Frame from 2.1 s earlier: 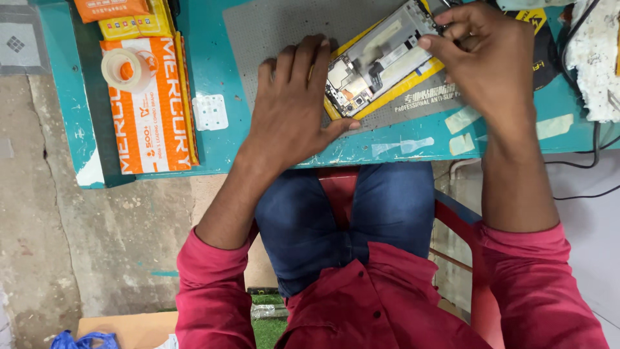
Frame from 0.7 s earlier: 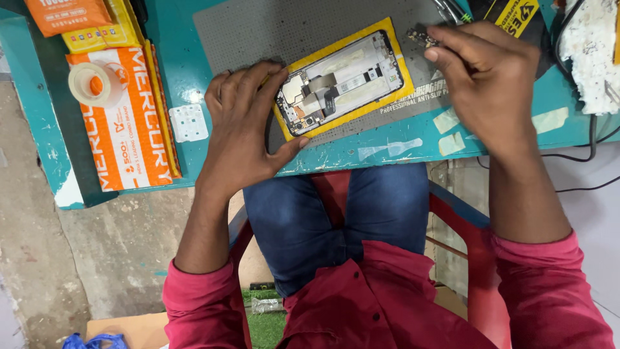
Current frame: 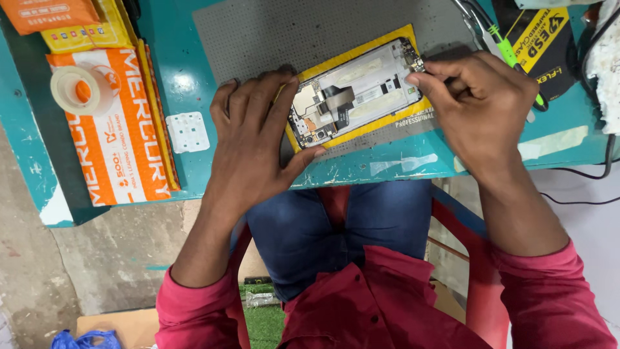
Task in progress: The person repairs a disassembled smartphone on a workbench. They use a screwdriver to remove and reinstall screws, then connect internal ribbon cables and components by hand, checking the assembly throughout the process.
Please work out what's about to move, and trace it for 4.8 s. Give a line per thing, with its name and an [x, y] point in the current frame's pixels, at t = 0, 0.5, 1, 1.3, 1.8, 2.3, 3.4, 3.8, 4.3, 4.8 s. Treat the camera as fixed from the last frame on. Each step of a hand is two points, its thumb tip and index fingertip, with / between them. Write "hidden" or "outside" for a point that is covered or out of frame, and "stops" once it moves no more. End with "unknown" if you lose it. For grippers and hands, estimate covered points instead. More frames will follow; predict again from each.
right hand: [415, 75]/[430, 66] [419, 84]/[419, 33] [415, 81]/[404, 34] [417, 80]/[410, 34] [413, 77]/[408, 42] [413, 74]/[409, 41] [414, 88]/[406, 46] [418, 92]/[403, 48] [415, 87]/[409, 43] [409, 79]/[405, 46]

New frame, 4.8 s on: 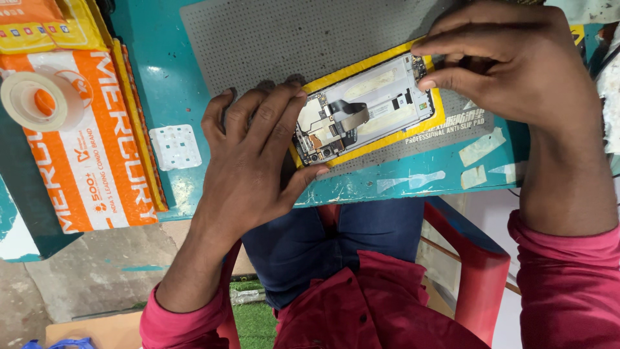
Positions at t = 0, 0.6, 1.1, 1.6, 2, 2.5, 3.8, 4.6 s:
small circuit board: [418, 69] [420, 73] [422, 71] [422, 71] [424, 76] [448, 55] [427, 71] [423, 77]
right hand: [422, 86]/[422, 50] [427, 88]/[426, 53] [427, 76]/[428, 49] [426, 81]/[430, 49] [436, 95]/[430, 50] [453, 80]/[450, 30] [439, 82]/[436, 46] [433, 93]/[429, 53]

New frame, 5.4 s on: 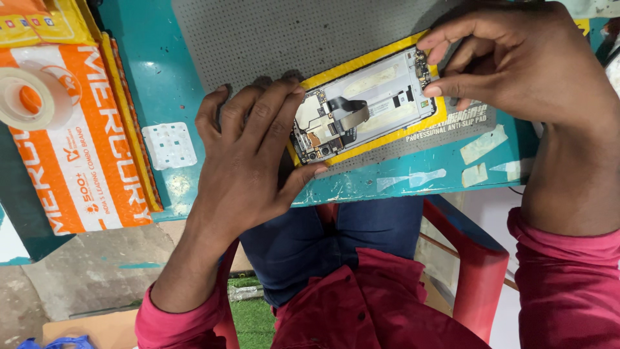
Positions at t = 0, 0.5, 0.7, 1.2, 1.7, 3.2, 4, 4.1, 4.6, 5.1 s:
right hand: [431, 83]/[428, 47] [431, 84]/[424, 48] [431, 83]/[423, 46] [433, 86]/[425, 42] [430, 73]/[427, 42] [431, 79]/[431, 52] [431, 73]/[427, 47] [434, 70]/[428, 44] [431, 82]/[426, 54] [425, 95]/[425, 66]

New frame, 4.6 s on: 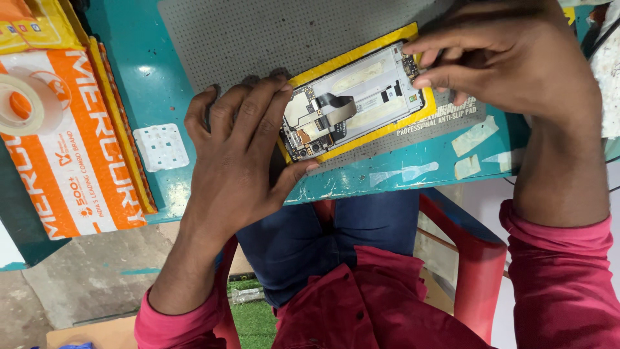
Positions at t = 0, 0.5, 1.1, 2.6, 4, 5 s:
opened smartphone chassis: [353, 101] [352, 100] [351, 100] [350, 99] [347, 87] [350, 87]
left hand: [318, 170]/[285, 90] [317, 168]/[285, 89] [315, 166]/[282, 87] [314, 167]/[280, 87] [381, 160]/[389, 77] [377, 153]/[398, 82]
right hand: [420, 75]/[413, 47] [414, 88]/[412, 58] [419, 87]/[409, 57] [418, 91]/[417, 62] [416, 72]/[416, 48] [414, 71]/[411, 45]

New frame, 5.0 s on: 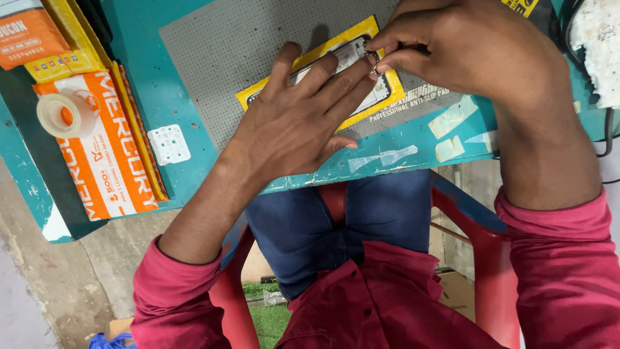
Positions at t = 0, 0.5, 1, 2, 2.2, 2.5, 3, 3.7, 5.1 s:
opened smartphone chassis: [325, 85] [328, 94] stops
small circuit board: [374, 64] [375, 68] [377, 66] [381, 69] [381, 62] [381, 59] [381, 58] [387, 61] hidden
left hand: [357, 145]/[367, 77] [348, 98]/[364, 53] [351, 97]/[366, 53] [356, 98]/[371, 61] [360, 100]/[375, 64] [362, 98]/[373, 66] [357, 95]/[379, 65] [358, 85]/[376, 44] [357, 78]/[381, 49]
right hand: [383, 65]/[376, 43] [384, 68]/[386, 45] [386, 68]/[387, 43] [391, 71]/[392, 47] [389, 69]/[387, 46] [389, 68]/[385, 45] [392, 66]/[387, 45] [402, 57]/[393, 36] [388, 55]/[396, 35]

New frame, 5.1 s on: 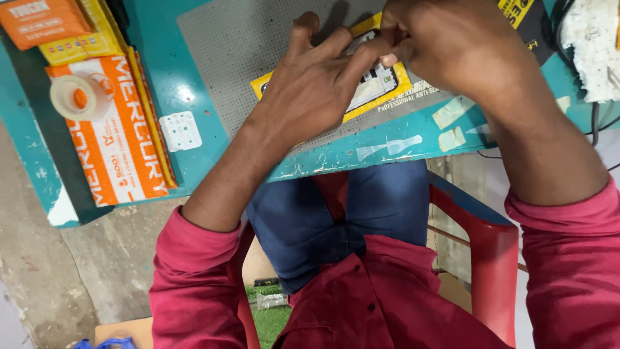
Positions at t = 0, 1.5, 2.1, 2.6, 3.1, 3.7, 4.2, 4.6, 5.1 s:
small circuit board: hidden [388, 47] [388, 52] [382, 58] [378, 59] [381, 57] [386, 55] hidden hidden
left hand: [361, 67]/[384, 38] [377, 86]/[377, 41] [370, 89]/[370, 44] [366, 90]/[365, 50] [367, 90]/[361, 49] [367, 88]/[368, 47] [371, 91]/[376, 38] [378, 93]/[377, 49] [380, 81]/[370, 54]
right hand: [389, 48]/[396, 30] [407, 60]/[392, 60] [422, 71]/[396, 60] [415, 68]/[393, 65] [404, 73]/[385, 75] [413, 72]/[393, 73] [465, 53]/[440, 41] [462, 51]/[437, 38] [453, 49]/[431, 40]

